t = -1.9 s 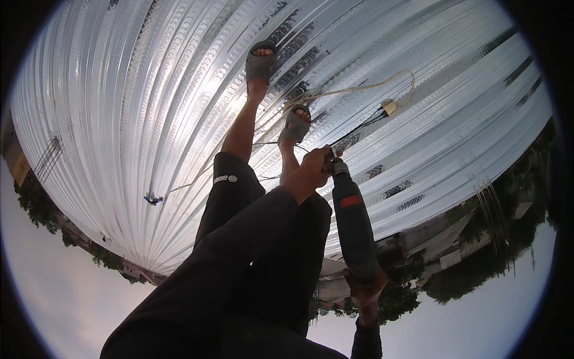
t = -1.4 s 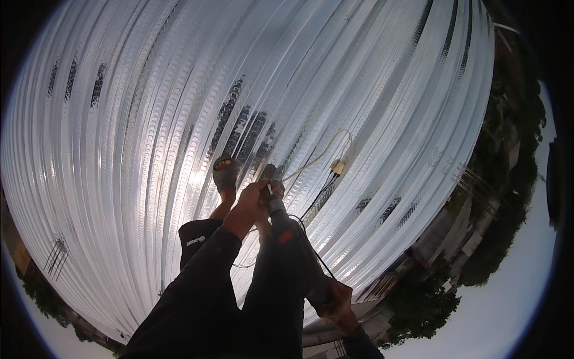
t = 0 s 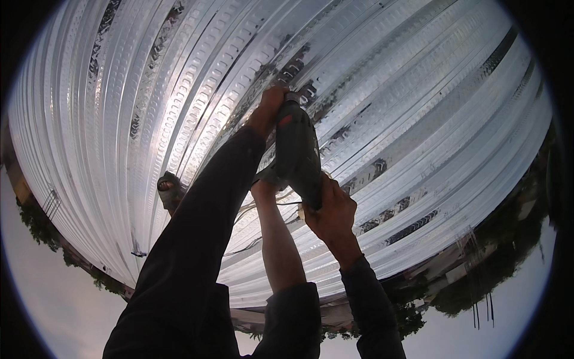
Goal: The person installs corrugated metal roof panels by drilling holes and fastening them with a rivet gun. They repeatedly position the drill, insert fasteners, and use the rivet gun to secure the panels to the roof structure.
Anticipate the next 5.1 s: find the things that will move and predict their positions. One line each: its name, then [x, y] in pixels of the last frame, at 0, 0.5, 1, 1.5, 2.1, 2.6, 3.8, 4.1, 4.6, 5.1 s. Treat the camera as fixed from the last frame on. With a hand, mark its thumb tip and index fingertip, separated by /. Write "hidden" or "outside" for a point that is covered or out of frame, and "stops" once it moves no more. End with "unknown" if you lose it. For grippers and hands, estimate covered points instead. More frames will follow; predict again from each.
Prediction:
dark corded electric drill: [298, 148] [310, 143] [300, 118] [295, 116] [300, 119] [299, 155] [297, 109] [304, 114] [308, 118] [343, 153]
left hand: [287, 89]/[291, 94] [286, 101]/[290, 107] [313, 114]/[285, 121] [299, 109]/[285, 118] [302, 111]/[298, 122] [284, 111]/[307, 133] [296, 82]/[292, 104] [308, 97]/[299, 106] [312, 103]/[299, 105] [329, 107]/[332, 82]
right hand: [307, 202]/[321, 172] [316, 192]/[328, 171] [316, 172]/[326, 167] [300, 169]/[315, 161] [321, 163]/[331, 150] [320, 122]/[315, 112] [323, 132]/[331, 105] [323, 145]/[326, 106] [321, 145]/[329, 112] [342, 184]/[363, 170]

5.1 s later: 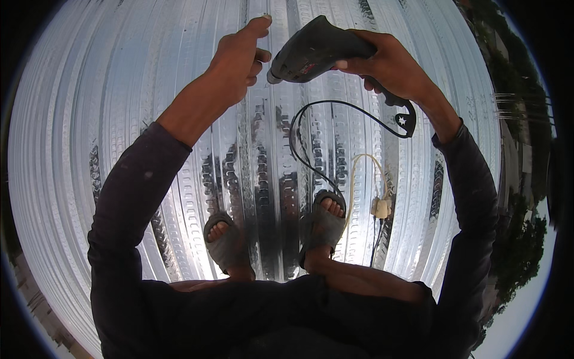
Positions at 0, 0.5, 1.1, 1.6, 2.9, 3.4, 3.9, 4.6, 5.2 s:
dark corded electric drill: [314, 52] [439, 138] [381, 87] [369, 83] hidden hidden hidden [365, 90] [365, 90]
left hand: [267, 30]/[264, 39] [254, 100]/[255, 102] [232, 112]/[233, 114] [216, 136]/[219, 137] [248, 333]/[250, 331] [235, 326]/[243, 322] [192, 340]/[198, 340] outside/[202, 356] outside
right hand: [340, 67]/[344, 55] [438, 164]/[426, 153] [388, 111]/[376, 101] [380, 113]/[367, 102] [265, 93]/[269, 90] [233, 68]/[238, 61] [96, 219]/[90, 214] [267, 316]/[267, 296] unknown

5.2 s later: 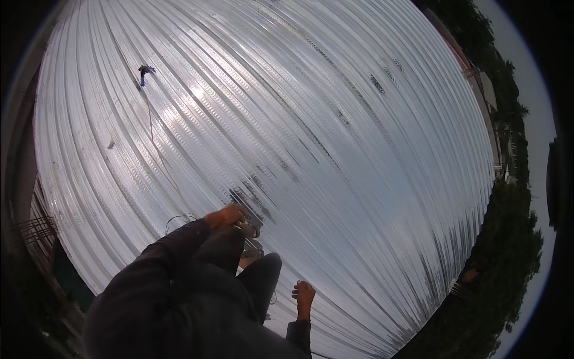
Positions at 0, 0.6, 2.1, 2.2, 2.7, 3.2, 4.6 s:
blue-handled rivet gun: [144, 73] [144, 73] [148, 68] [148, 66] [138, 81] [168, 157] [275, 280]
left hand: [241, 221]/[246, 220] [185, 176]/[186, 171] [170, 65]/[171, 65] [165, 60]/[166, 60] [155, 65]/[157, 66] [189, 115]/[188, 120] [297, 292]/[294, 292]
right hand: [300, 280]/[300, 279] [339, 200]/[339, 204] [164, 68]/[165, 62] [164, 66]/[167, 62] [149, 75]/[150, 73] [171, 139]/[170, 136] [266, 276]/[264, 274]

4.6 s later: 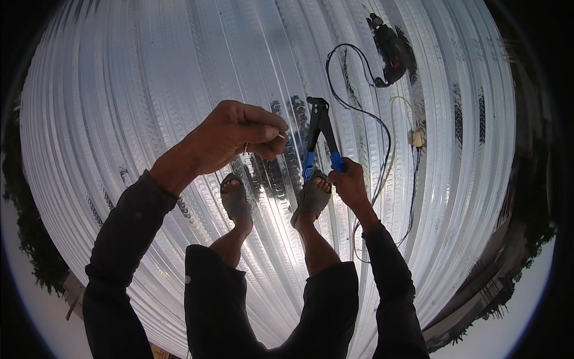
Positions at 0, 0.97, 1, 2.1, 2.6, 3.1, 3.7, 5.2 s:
blue-handled rivet gun: [320, 133] [326, 121] [326, 121] [337, 76] [335, 76] [336, 75] [335, 77] [339, 71]
small silver rivet: [281, 136] [312, 56] [312, 57] hidden hidden hidden hidden hidden
left hand: [276, 133]/[286, 130] [312, 58]/[310, 56] [312, 58]/[311, 55] [318, 60]/[318, 59] stops
right hand: [332, 177]/[334, 175] [325, 164]/[324, 157] [326, 164]/[324, 157] [346, 89]/[348, 87] [344, 89]/[346, 89] [345, 89]/[347, 86] [343, 88]/[346, 87] [347, 81]/[351, 77]

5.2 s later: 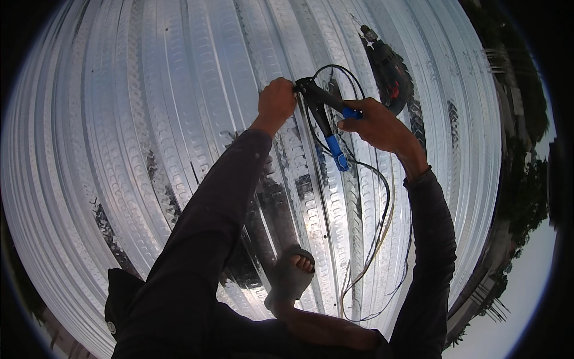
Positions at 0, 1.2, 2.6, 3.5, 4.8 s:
dark corded electric drill: [389, 70] [389, 70] [389, 70] [389, 70] [450, 227]
blue-handled rivet gun: [323, 108] [304, 117] [308, 119] [248, 87] [247, 107]
left hand: [292, 93]/[289, 92] [301, 150]/[312, 161] [307, 151]/[315, 157] [245, 134]/[235, 138] [370, 162]/[372, 170]
right hand: [341, 125]/[344, 116] [294, 143]/[309, 141] [308, 140]/[319, 140] [384, 191]/[384, 190] [454, 271]/[443, 269]

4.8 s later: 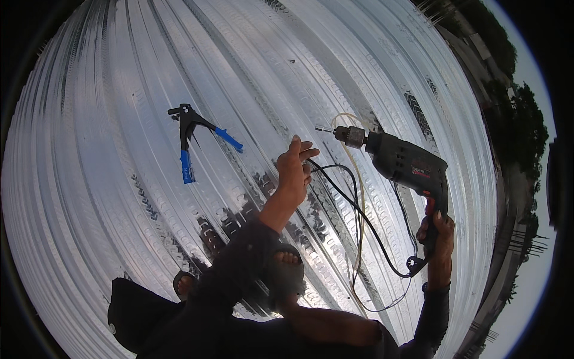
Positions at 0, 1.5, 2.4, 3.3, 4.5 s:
dark corded electric drill: [408, 165] [352, 236] [341, 259] [339, 254] [360, 244]
left hand: [297, 139]/[312, 148] [334, 294]/[333, 292] [309, 232]/[327, 242] [318, 225]/[331, 241] [334, 211]/[346, 228]
right hand: [439, 208]/[429, 212] [379, 273]/[392, 261] [362, 297]/[373, 282] [359, 296]/[364, 293] [376, 282]/[384, 273]

